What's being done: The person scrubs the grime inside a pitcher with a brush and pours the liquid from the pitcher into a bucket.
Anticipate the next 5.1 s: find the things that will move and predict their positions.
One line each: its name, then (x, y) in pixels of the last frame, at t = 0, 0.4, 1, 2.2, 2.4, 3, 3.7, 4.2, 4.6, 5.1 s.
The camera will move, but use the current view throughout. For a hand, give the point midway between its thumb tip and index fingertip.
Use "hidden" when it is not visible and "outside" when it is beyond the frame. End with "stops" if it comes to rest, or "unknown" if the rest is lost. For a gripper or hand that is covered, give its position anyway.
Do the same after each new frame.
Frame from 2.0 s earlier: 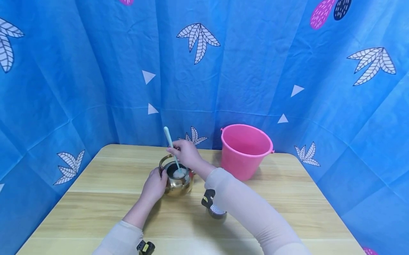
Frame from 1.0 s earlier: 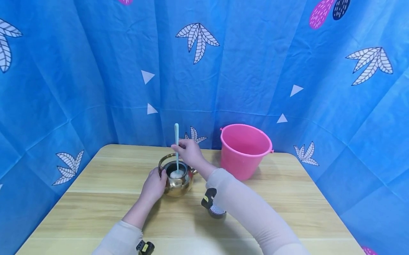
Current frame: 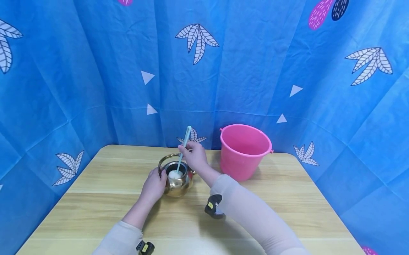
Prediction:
mint-handled sponge brush: (181, 154) (183, 155) (185, 157) (186, 160) (185, 162) (182, 164) (176, 168) (173, 172) (172, 173) (168, 173)
right hand: (176, 148) (178, 149) (181, 150) (183, 155) (182, 156) (177, 161) (170, 169) (166, 172) (164, 173) (161, 174)

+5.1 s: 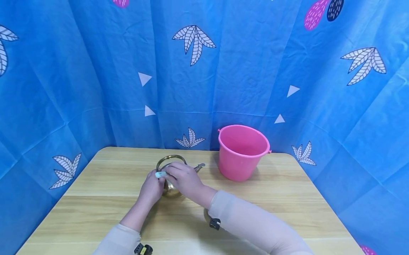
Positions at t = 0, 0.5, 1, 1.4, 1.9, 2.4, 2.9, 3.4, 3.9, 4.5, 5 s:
mint-handled sponge brush: (166, 174) (163, 174) (162, 172) (162, 170) (163, 165) (166, 161) (171, 157) (175, 155) (178, 156) (181, 156) (182, 158)
right hand: (159, 175) (156, 174) (155, 173) (155, 170) (155, 166) (157, 162) (161, 156) (166, 153) (170, 153) (175, 152) (177, 152)

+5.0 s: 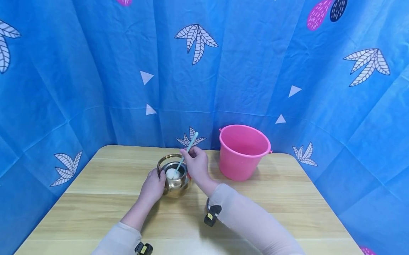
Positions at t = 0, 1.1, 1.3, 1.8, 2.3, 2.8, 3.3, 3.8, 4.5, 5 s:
mint-handled sponge brush: (183, 157) (184, 161) (182, 162) (179, 164) (176, 166) (173, 169) (170, 170) (168, 169) (165, 168) (165, 164)
right hand: (178, 151) (178, 157) (176, 159) (173, 163) (171, 166) (168, 168) (163, 170) (160, 171) (159, 169) (159, 166)

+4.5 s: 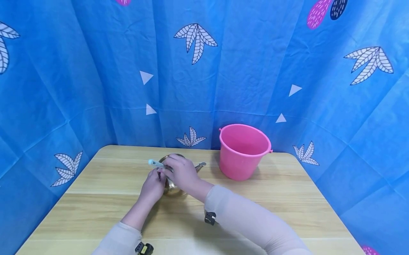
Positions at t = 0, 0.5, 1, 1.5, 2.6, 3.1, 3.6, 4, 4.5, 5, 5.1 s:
mint-handled sponge brush: (165, 168) (165, 164) (167, 160) (171, 157) (177, 155) (180, 156) (181, 156) stops
right hand: (159, 169) (158, 166) (161, 163) (163, 159) (169, 155) (173, 153) (175, 152) (177, 152) stops

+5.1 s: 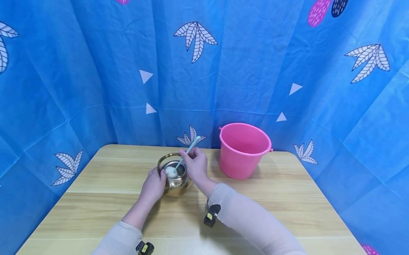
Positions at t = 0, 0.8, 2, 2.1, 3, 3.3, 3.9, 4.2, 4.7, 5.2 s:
mint-handled sponge brush: (183, 157) (186, 155) (188, 154) (189, 154) (192, 154) (194, 153) (199, 151) (203, 150) (211, 149) (220, 150)
right hand: (179, 153) (182, 151) (186, 147) (186, 147) (191, 146) (193, 144) (200, 142) (204, 141) (213, 139) (222, 141)

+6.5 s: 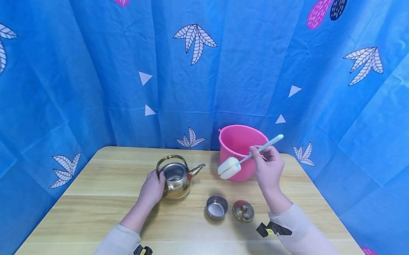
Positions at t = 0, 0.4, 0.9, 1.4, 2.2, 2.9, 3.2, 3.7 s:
mint-handled sponge brush: (249, 156) (260, 161) (272, 164) (276, 164) (281, 166) (281, 166) (280, 167) (278, 170)
right hand: (252, 148) (262, 153) (274, 158) (277, 160) (279, 162) (277, 165) (273, 166) (270, 171)

